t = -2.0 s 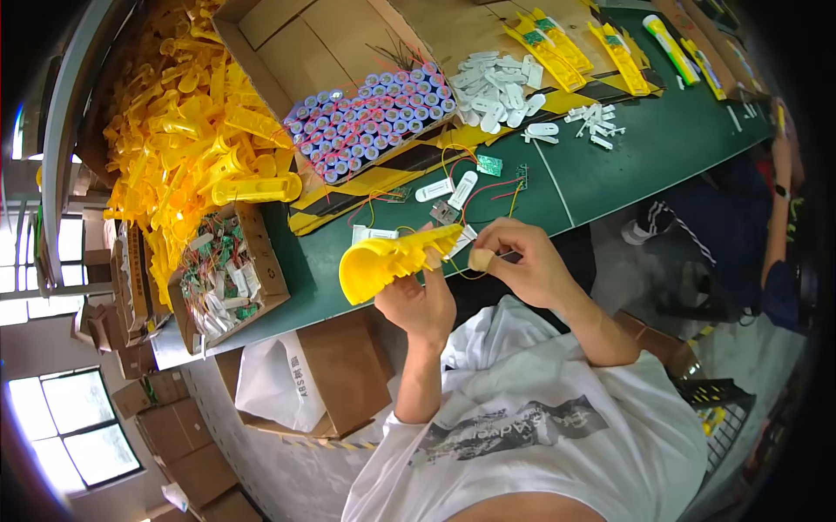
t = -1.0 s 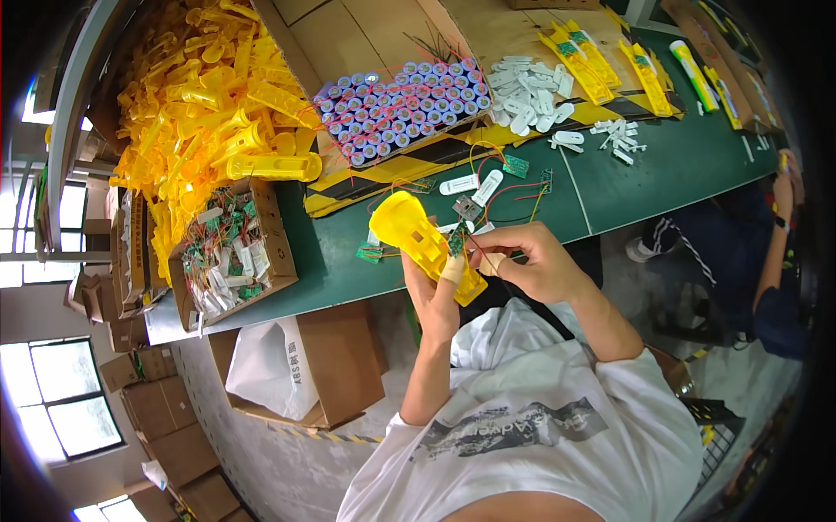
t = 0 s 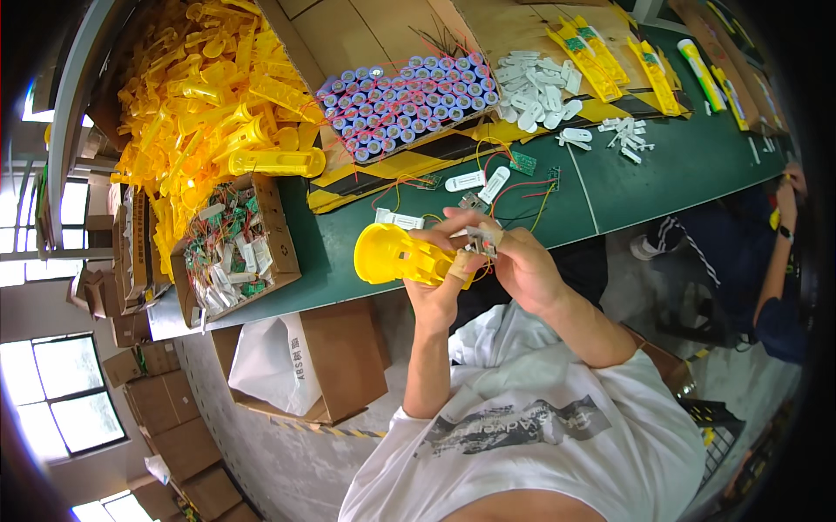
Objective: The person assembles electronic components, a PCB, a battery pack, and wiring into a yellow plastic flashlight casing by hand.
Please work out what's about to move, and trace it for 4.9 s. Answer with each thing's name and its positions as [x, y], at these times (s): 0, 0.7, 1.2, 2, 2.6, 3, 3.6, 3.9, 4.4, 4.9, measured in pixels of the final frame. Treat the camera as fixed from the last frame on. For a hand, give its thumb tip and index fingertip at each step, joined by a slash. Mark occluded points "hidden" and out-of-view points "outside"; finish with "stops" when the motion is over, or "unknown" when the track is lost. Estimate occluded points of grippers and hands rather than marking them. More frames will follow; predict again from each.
yellow flashlight casing: [410, 258] [398, 255] [413, 257] [402, 275] [438, 266] [449, 268] [454, 268] [454, 267] [462, 260] [480, 258]
green circuit board with wires: [481, 243] [468, 246] [469, 235] [469, 236] [442, 254] [453, 248] [460, 247] [455, 250] [461, 246] [472, 234]
left hand: [469, 254]/[444, 242] [448, 249]/[427, 241] [446, 249]/[441, 240] [442, 272]/[419, 234] [398, 259]/[433, 232] [419, 259]/[449, 237] [426, 257]/[452, 234] [438, 260]/[457, 240] [444, 258]/[454, 231] [456, 244]/[441, 207]
right hand: [493, 230]/[463, 248] [518, 238]/[515, 208] [486, 244]/[485, 226] [488, 245]/[486, 233] [461, 254]/[447, 242] [469, 248]/[457, 231] [476, 246]/[468, 233] [467, 249]/[460, 223] [479, 250]/[463, 236] [589, 150]/[589, 135]

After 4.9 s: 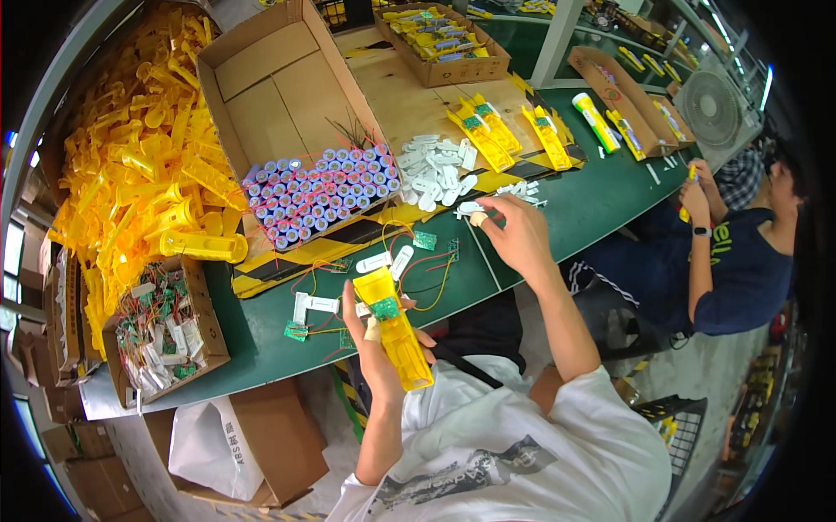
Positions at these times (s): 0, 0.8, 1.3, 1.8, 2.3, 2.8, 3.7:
yellow flashlight casing: [393, 329] [395, 332] [401, 336] [401, 339] [399, 326] [402, 344] [407, 334]
green circuit board with wires: [384, 308] [385, 313] [391, 319] [393, 319] [393, 318] [389, 325] [401, 328]
small white plastic piece: hidden [482, 264] [526, 165] [532, 159] stops
white oval switch cover: [470, 207] [470, 207] [470, 207] [471, 210] [435, 319] [422, 330] [417, 323]
left hand: [370, 319]/[354, 287] [390, 317]/[381, 299] [397, 322]/[388, 307] [399, 324]/[389, 308] [421, 330]/[390, 309] [405, 336]/[380, 308] [402, 328]/[401, 312]
right hand: [485, 218]/[484, 204] [488, 271]/[487, 261] [530, 172]/[534, 166] [475, 219]/[473, 209] [435, 335]/[425, 313] [422, 347]/[407, 320] [421, 328]/[413, 309]

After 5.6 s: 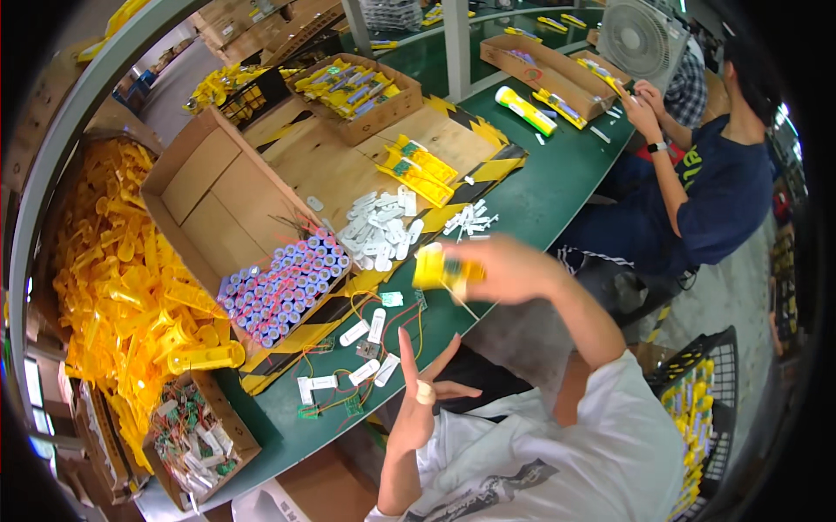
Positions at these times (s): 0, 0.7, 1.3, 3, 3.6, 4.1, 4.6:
yellow flashlight casing: [447, 270] [430, 170] [429, 161] stops
yellow flashlight casing: [202, 358] [202, 358] [202, 358] [207, 357] [211, 371] [266, 445] [318, 423]
green circuit board with wires: [368, 350] [368, 350] hidden [379, 291] [398, 297] hidden hidden
left hand: [422, 383]/[398, 333] [339, 412]/[335, 401] [317, 407]/[296, 403] [220, 346]/[198, 348] [220, 365]/[192, 364] [321, 438]/[232, 451] [361, 421]/[306, 411]
right hand: [461, 286]/[444, 239] [430, 207]/[420, 185] [339, 384]/[337, 369] [374, 229]/[358, 236] [368, 268]/[359, 280] [355, 401]/[335, 392] [378, 412]/[365, 410]

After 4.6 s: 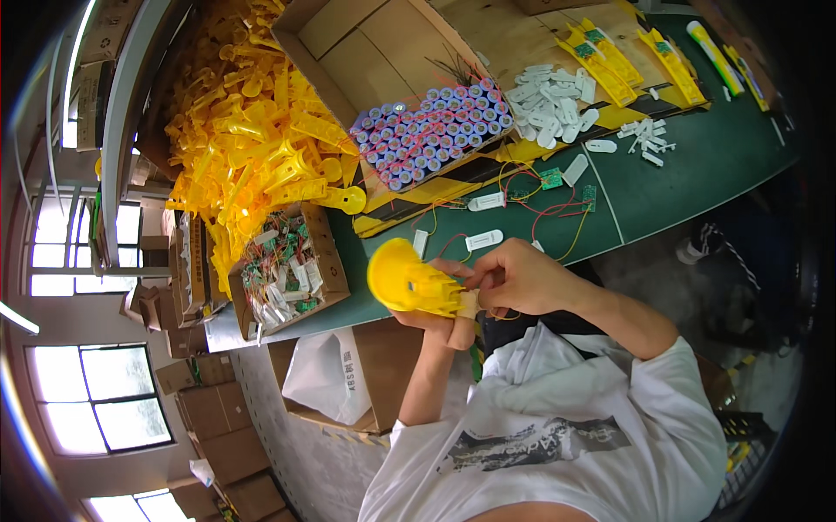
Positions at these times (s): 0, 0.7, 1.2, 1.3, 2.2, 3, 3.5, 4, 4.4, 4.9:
yellow flashlight casing: [421, 286] [424, 303] [444, 303] [434, 297] [432, 291] [443, 295] [370, 281] [435, 267] [472, 277] [473, 277]
green circuit board with wires: hidden hidden hidden hidden [524, 315] [500, 283] [532, 283] [507, 270] [483, 271] [490, 268]
left hand: [465, 299]/[413, 269] [458, 296]/[453, 258] [473, 279]/[466, 249] [470, 276]/[472, 249] [468, 282]/[472, 265] [479, 270]/[454, 266] [404, 264]/[374, 257] [458, 283]/[408, 238] [477, 278]/[474, 275] [481, 277]/[478, 276]
right hand: [486, 296]/[473, 289] [494, 288]/[487, 270] [502, 272]/[498, 240] [504, 274]/[500, 240] [509, 305]/[492, 260] [514, 273]/[520, 275] [546, 297]/[514, 272] [514, 273]/[506, 273] [497, 269]/[494, 273] [503, 273]/[497, 259]

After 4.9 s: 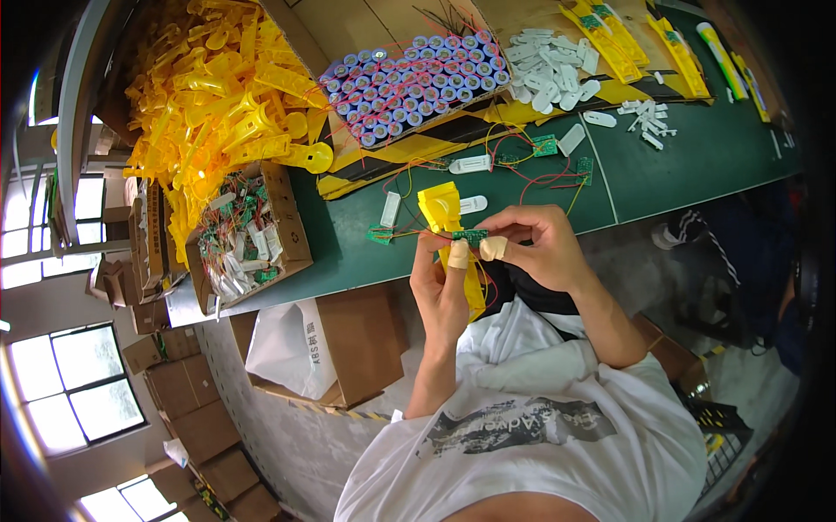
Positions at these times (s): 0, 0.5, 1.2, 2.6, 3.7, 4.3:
yellow flashlight casing: [452, 248] [468, 258] [478, 250] [489, 225] [492, 245] [492, 245]
green circuit board with wires: [469, 238] [468, 245] [479, 237] [485, 204] [477, 225] [481, 224]
white oval switch cover: [600, 119] [600, 119] [600, 119] [584, 123] [498, 211] [517, 222]
left hand: [460, 248]/[457, 246] [430, 256]/[430, 209] [458, 244]/[445, 204] [472, 213]/[452, 174] [506, 226]/[475, 205] [510, 232]/[476, 208]
right hand: [486, 244]/[480, 228] [487, 248]/[482, 240] [494, 242]/[496, 230] [583, 141]/[581, 126] [522, 232]/[511, 219] [528, 243]/[516, 211]

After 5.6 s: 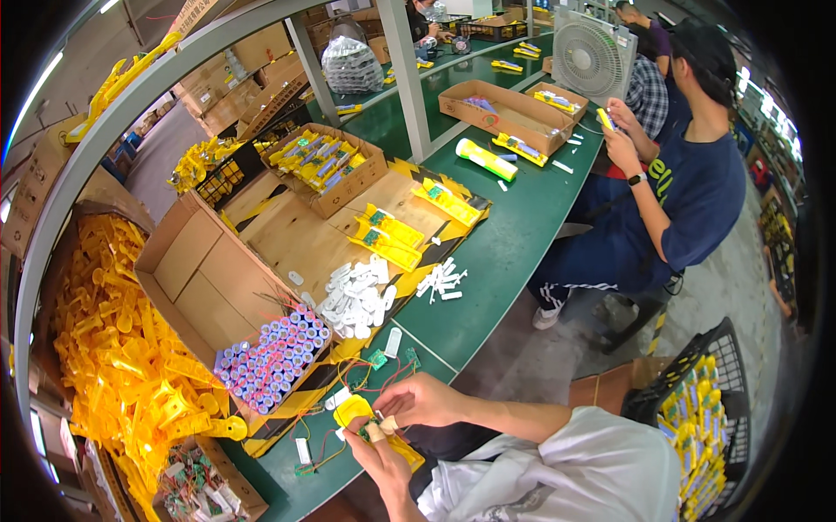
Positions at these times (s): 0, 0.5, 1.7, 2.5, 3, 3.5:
yellow flashlight casing: [378, 433] [374, 428] [373, 415] [439, 204] [422, 201] [423, 211]
green circuit board with wires: [366, 429] [364, 423] [374, 410] [434, 195] [415, 199] [412, 200]
left hand: [368, 425]/[368, 419] [366, 420]/[364, 412] [376, 410]/[370, 400] [420, 445]/[384, 420] [338, 468]/[334, 459] [250, 428]/[230, 420]
right hand: [390, 425]/[377, 408] [391, 426]/[373, 406] [399, 411]/[377, 393] [433, 213]/[440, 186] [420, 207]/[425, 185] [443, 357]/[436, 351]

